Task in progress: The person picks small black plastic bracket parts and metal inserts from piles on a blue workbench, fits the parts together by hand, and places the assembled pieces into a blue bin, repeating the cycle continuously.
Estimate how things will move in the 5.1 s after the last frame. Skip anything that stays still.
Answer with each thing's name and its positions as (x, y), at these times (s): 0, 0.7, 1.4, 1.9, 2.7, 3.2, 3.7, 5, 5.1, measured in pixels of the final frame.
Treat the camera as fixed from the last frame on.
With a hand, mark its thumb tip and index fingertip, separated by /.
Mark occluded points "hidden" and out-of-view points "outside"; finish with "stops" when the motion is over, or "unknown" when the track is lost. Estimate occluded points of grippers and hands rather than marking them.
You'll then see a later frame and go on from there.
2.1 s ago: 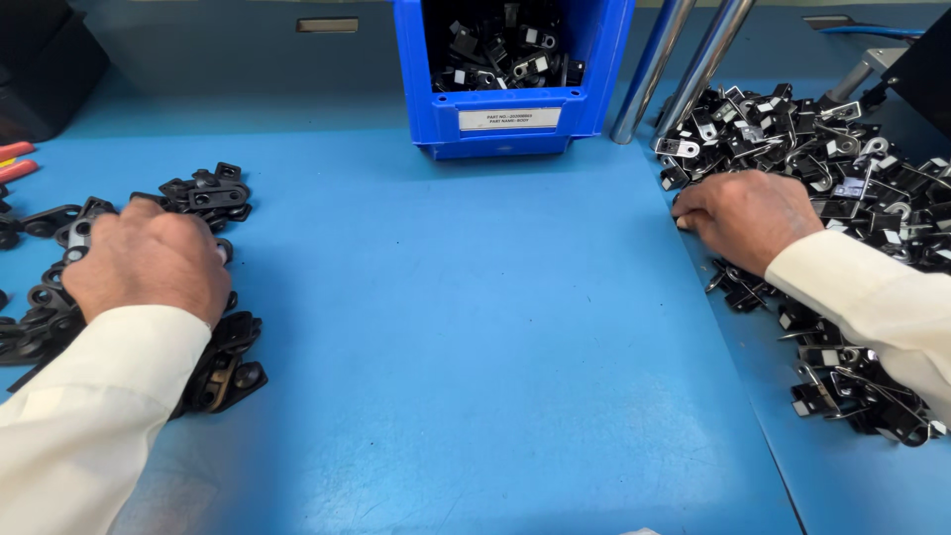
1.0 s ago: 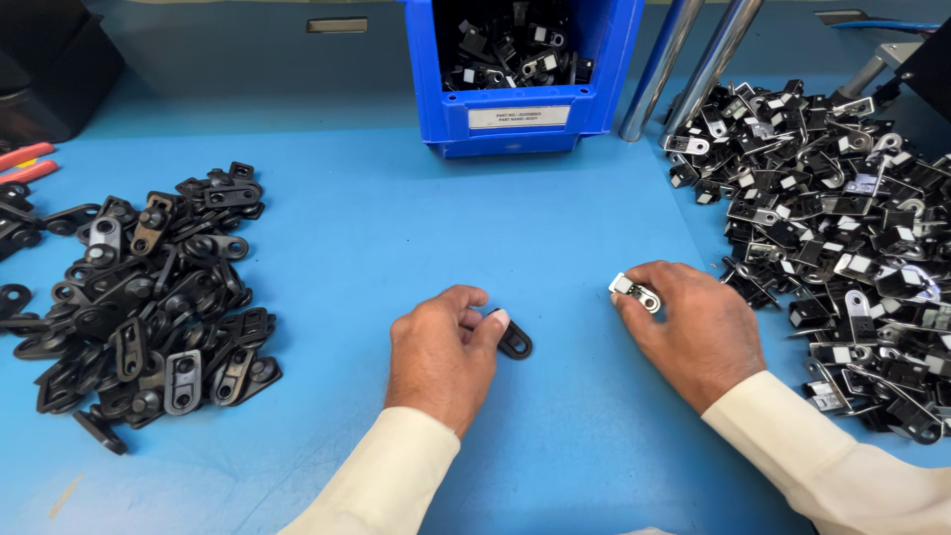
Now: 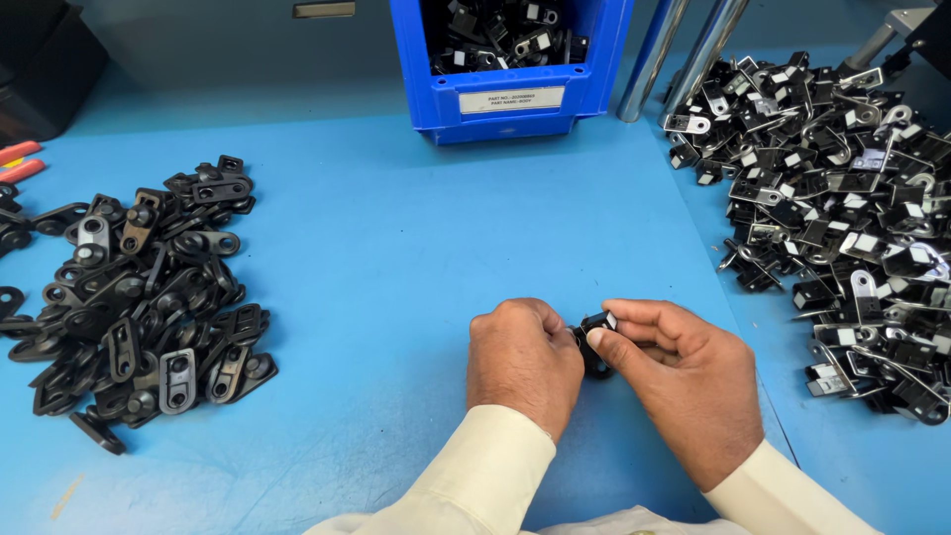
black plastic oval link: (590, 357) (579, 346) (568, 335) (566, 335) (586, 350) (554, 335) (563, 327) (581, 320) (576, 317)
metal bracket with black and white block: (599, 324) (593, 343) (582, 338) (579, 341) (581, 339) (551, 327) (560, 322) (585, 326) (581, 324)
left hand: (557, 329)/(558, 336) (565, 341)/(563, 336) (581, 352)/(554, 302) (556, 350)/(553, 333) (600, 365)/(579, 330) (563, 343)/(550, 303) (566, 336)/(550, 303) (564, 300)/(561, 311) (570, 305)/(560, 306)
right hand: (601, 344)/(606, 310) (600, 363)/(592, 326) (605, 327)/(593, 330) (592, 329)/(585, 331) (601, 333)/(607, 354) (591, 358)/(578, 337) (594, 344)/(585, 344) (600, 327)/(592, 341) (599, 319)/(589, 328)

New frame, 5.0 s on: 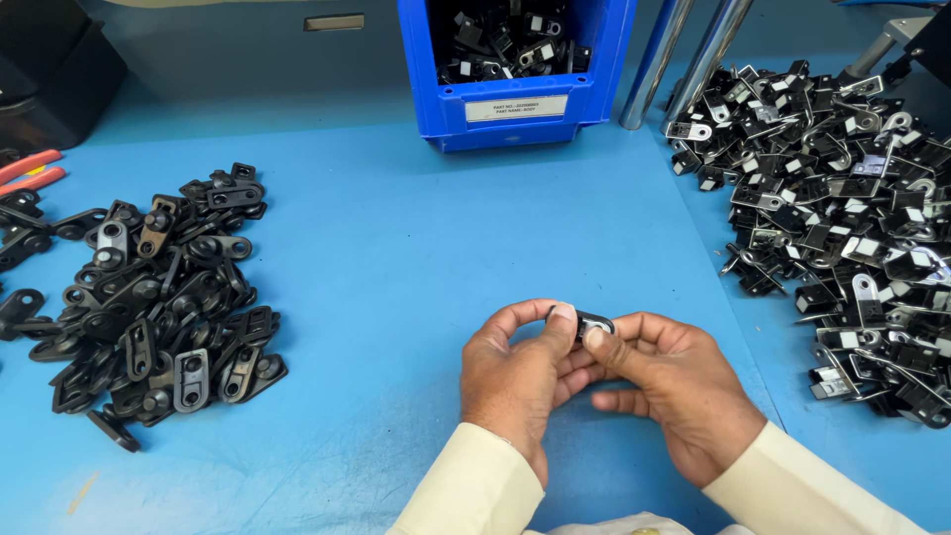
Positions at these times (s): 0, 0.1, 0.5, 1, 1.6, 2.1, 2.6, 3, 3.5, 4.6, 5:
black plastic oval link: (584, 322) (580, 320) (564, 313) (561, 317) (566, 319) (520, 292) hidden hidden hidden hidden hidden
metal bracket with black and white block: (588, 328) (584, 326) (573, 313) (570, 317) (572, 313) (515, 287) hidden hidden hidden hidden hidden
metal bracket with black and white block: (688, 131) (688, 131) (688, 131) (688, 131) (688, 131) (688, 131) (688, 131) (688, 131) (686, 128) (602, 234) (633, 291)
left hand: (567, 302)/(565, 313) (573, 307)/(563, 308) (548, 302)/(537, 308) (545, 311)/(536, 315) (549, 335)/(523, 304) (502, 371)/(487, 343) (186, 265)/(194, 257) (237, 236)/(246, 232) (510, 349)/(516, 338) (497, 353)/(501, 332) (499, 347)/(507, 326)
right hand: (603, 330)/(595, 344) (602, 321)/(592, 330) (609, 316)/(589, 325) (592, 324)/(598, 306) (607, 310)/(596, 312) (540, 273)/(533, 270) (579, 343)/(567, 329) (585, 349)/(575, 347) (689, 137)/(710, 118) (596, 244)/(613, 219) (627, 300)/(640, 272)

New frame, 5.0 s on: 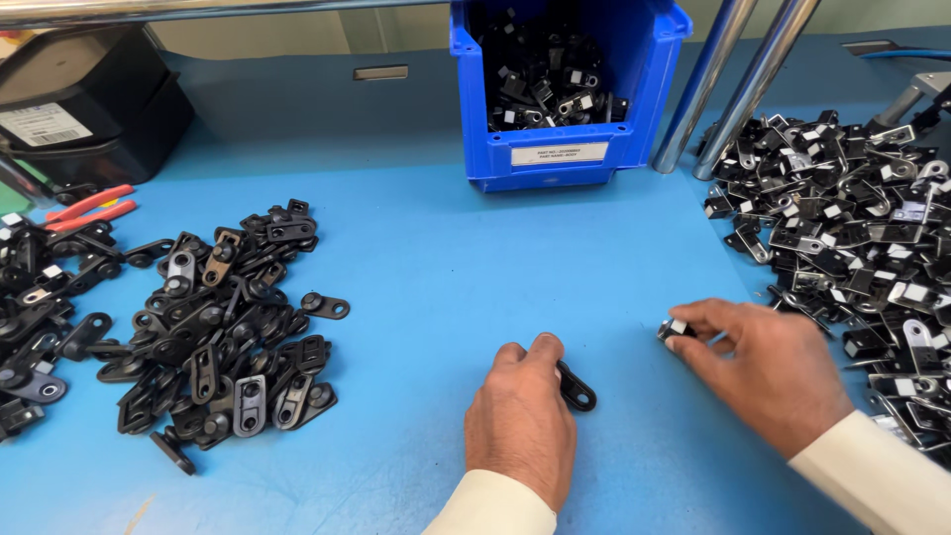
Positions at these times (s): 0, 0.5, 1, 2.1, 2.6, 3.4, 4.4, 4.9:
black plastic oval link: (574, 388) (597, 400) (601, 393) hidden (589, 384) (583, 374) (585, 383) (583, 369)
metal bracket with black and white block: (676, 330) (644, 369) (614, 384) hidden (602, 387) (599, 368) (587, 377) (583, 363)
left hand: (547, 383)/(553, 362) (570, 380)/(571, 377) (578, 387)/(585, 399) (598, 414)/(594, 399) (599, 402)/(575, 359) (597, 394)/(572, 376) (591, 390)/(569, 375) (596, 385)/(590, 341)
right hand: (670, 339)/(682, 312) (644, 388)/(646, 356) (610, 396)/(617, 359) (606, 391)/(607, 382) (609, 373)/(599, 379) (597, 364)/(592, 362) (607, 370)/(601, 394) (605, 379)/(597, 397)

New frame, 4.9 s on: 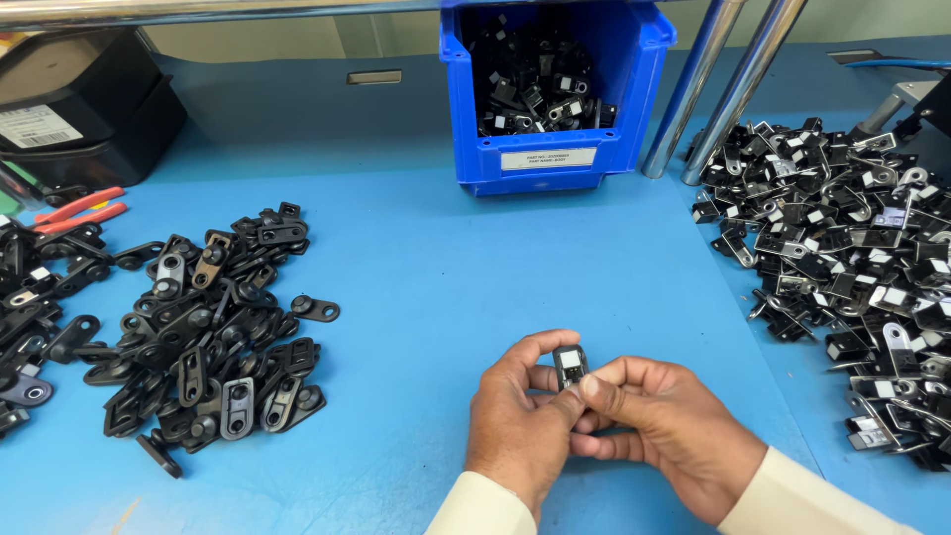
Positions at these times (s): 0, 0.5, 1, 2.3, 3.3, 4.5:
black plastic oval link: (571, 372) (548, 362) (551, 350) (562, 333) (547, 336) (575, 321)
metal bracket with black and white block: (571, 366) (543, 358) (548, 350) (561, 341) (553, 339) (582, 318)
left hand: (583, 387)/(577, 343) (559, 370)/(540, 336) (561, 358)/(537, 329) (574, 336)/(546, 323) (566, 323)/(542, 327) (575, 331)/(551, 312)
right hand: (592, 381)/(585, 399) (587, 384)/(576, 373) (587, 362)/(576, 364) (587, 331)/(585, 304) (580, 339)/(560, 349) (616, 319)/(605, 317)

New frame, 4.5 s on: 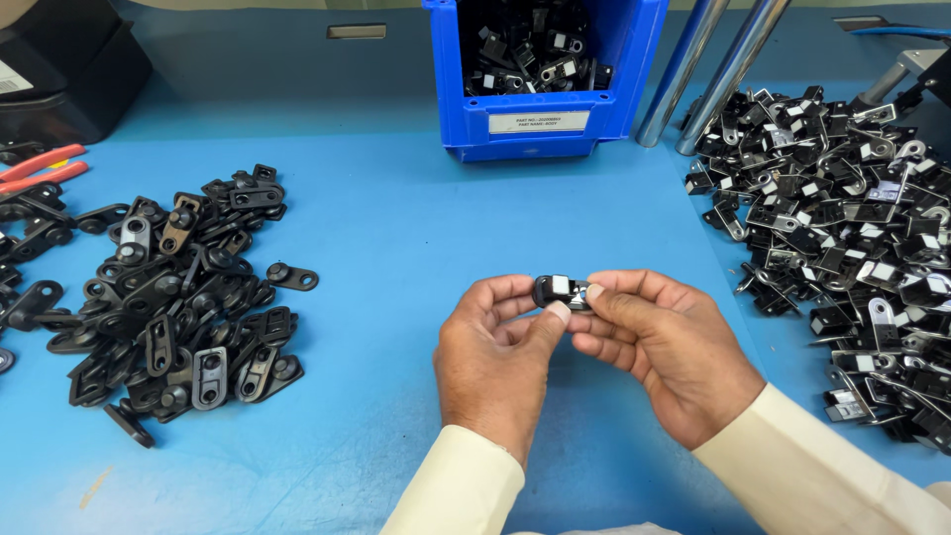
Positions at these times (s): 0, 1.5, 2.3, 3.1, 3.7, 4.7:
black plastic oval link: (560, 293) (558, 306) (567, 323) (544, 331) (571, 329) (548, 346)
metal bracket with black and white block: (568, 290) (569, 297) (574, 316) (554, 324) (582, 322) (551, 337)
left hand: (559, 302)/(535, 283) (571, 317)/(561, 277) (587, 341)/(555, 290) (563, 342)/(539, 305) (588, 344)/(559, 297) (539, 403)/(524, 355)
right hand: (603, 291)/(591, 289) (598, 288)/(570, 292) (593, 299)/(594, 329) (589, 348)/(574, 345) (605, 334)/(581, 315) (554, 297)/(544, 317)

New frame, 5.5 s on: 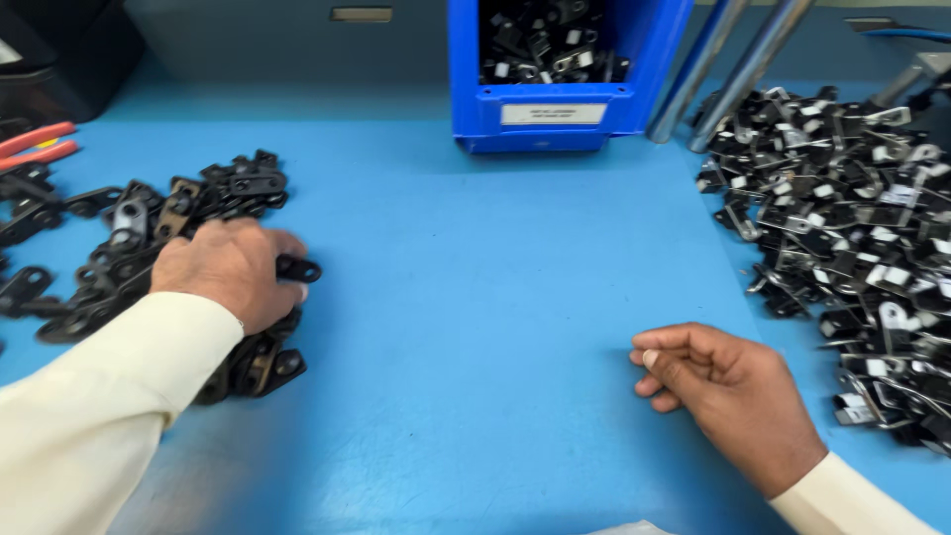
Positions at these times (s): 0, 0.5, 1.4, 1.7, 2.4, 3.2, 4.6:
black plastic oval link: (296, 269) (408, 271) (515, 345) (516, 348) (533, 353) (568, 355) (586, 344)
metal bracket with black and white block: (737, 217) (737, 217) (709, 185) (647, 261) (619, 285) (619, 309) (603, 341)
left hand: (292, 284)/(288, 239) (398, 280)/(396, 260) (507, 332)/(502, 323) (504, 338)/(503, 331) (515, 340)/(512, 342) (542, 338)/(542, 346) (587, 364)/(575, 317)
right hand: (654, 360)/(636, 349) (741, 232)/(763, 196) (709, 193)/(721, 179) (666, 261)/(648, 249) (603, 297)/(613, 255) (621, 328)/(632, 291) (612, 339)/(608, 335)

